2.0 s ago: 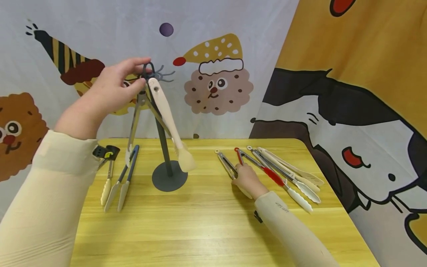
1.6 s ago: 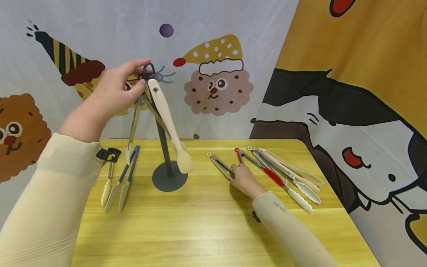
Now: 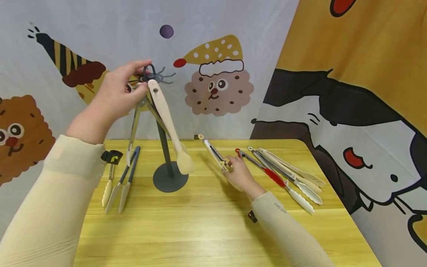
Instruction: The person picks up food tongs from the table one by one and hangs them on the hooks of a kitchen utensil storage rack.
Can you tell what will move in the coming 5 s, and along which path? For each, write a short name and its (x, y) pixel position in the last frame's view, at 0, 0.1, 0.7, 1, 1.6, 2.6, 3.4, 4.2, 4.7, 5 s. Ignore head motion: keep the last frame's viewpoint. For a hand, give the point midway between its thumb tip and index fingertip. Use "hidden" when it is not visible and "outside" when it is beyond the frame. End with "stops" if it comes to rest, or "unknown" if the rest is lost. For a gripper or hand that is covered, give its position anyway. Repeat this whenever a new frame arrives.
small yellow-tipped tongs: (220, 159) (218, 156) (213, 146) (213, 143) (211, 135) (197, 119) (190, 112) (187, 114) (183, 116) (182, 116)
right hand: (224, 165) (222, 162) (220, 156) (220, 154) (216, 148) (203, 137) (198, 131) (196, 132) (193, 133) (190, 133)

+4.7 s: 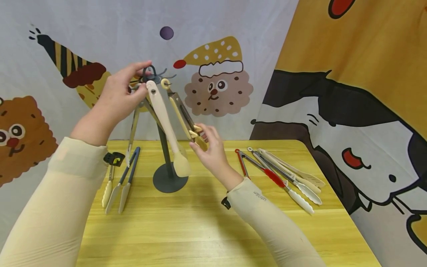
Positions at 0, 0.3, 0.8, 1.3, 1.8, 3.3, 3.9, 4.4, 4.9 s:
small yellow-tipped tongs: (183, 116) (182, 116) (182, 115) (180, 114) (180, 115) (169, 120) stops
right hand: (193, 134) (190, 134) (189, 133) (187, 134) (186, 135) (233, 154) (245, 168) (256, 169) (256, 171)

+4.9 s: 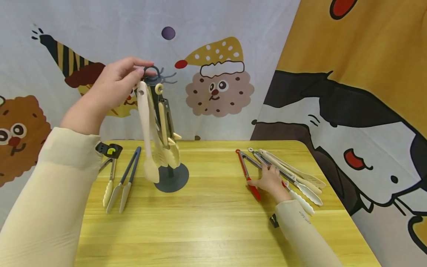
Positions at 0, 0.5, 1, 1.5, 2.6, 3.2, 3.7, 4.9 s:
red silicone tongs: (255, 173) (254, 172) (252, 173) (251, 174) (250, 172) (250, 171) (248, 172) (235, 153)
right hand: (257, 172) (257, 175) (254, 176) (254, 178) (256, 180) (256, 180) (257, 179) (242, 164)

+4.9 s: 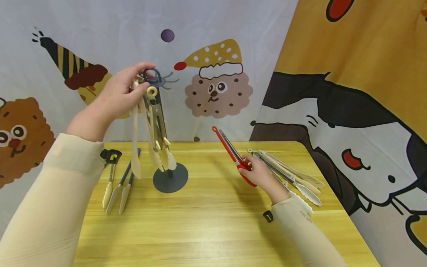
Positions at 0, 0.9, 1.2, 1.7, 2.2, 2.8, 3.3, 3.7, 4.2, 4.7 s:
red silicone tongs: (234, 154) (217, 137) (210, 131) (203, 124) (199, 120) (197, 119) (192, 119) (191, 119) (189, 119) (185, 120)
right hand: (240, 164) (224, 152) (218, 148) (211, 143) (208, 140) (205, 139) (200, 140) (200, 140) (198, 141) (195, 142)

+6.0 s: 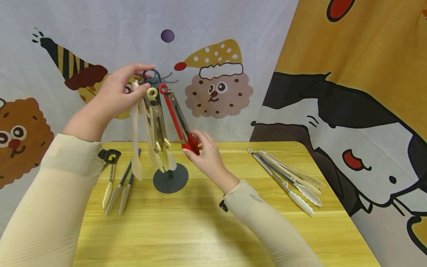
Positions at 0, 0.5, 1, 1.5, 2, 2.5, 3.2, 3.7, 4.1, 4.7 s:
red silicone tongs: (179, 121) (179, 122) (179, 123) (178, 122) (177, 122) (168, 123) stops
right hand: (186, 142) (185, 139) (184, 138) (181, 139) (182, 140) (201, 143) (216, 149) (233, 153) (248, 155) (265, 162)

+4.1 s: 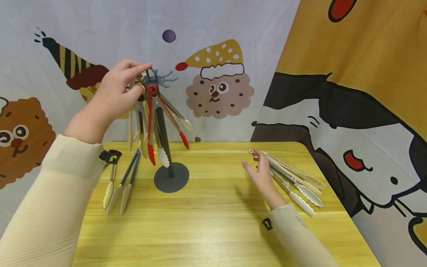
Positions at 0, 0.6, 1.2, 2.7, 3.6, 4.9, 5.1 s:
steel tongs with white tips: (286, 182) (286, 182) (282, 176) (279, 177) (277, 177) (258, 160) (255, 160)
left hand: (145, 72) (156, 76) (151, 74) (147, 72) (147, 72) (151, 73) (151, 75)
right hand: (249, 156) (265, 162) (276, 171) (283, 181) (283, 182) (263, 169) (261, 168)

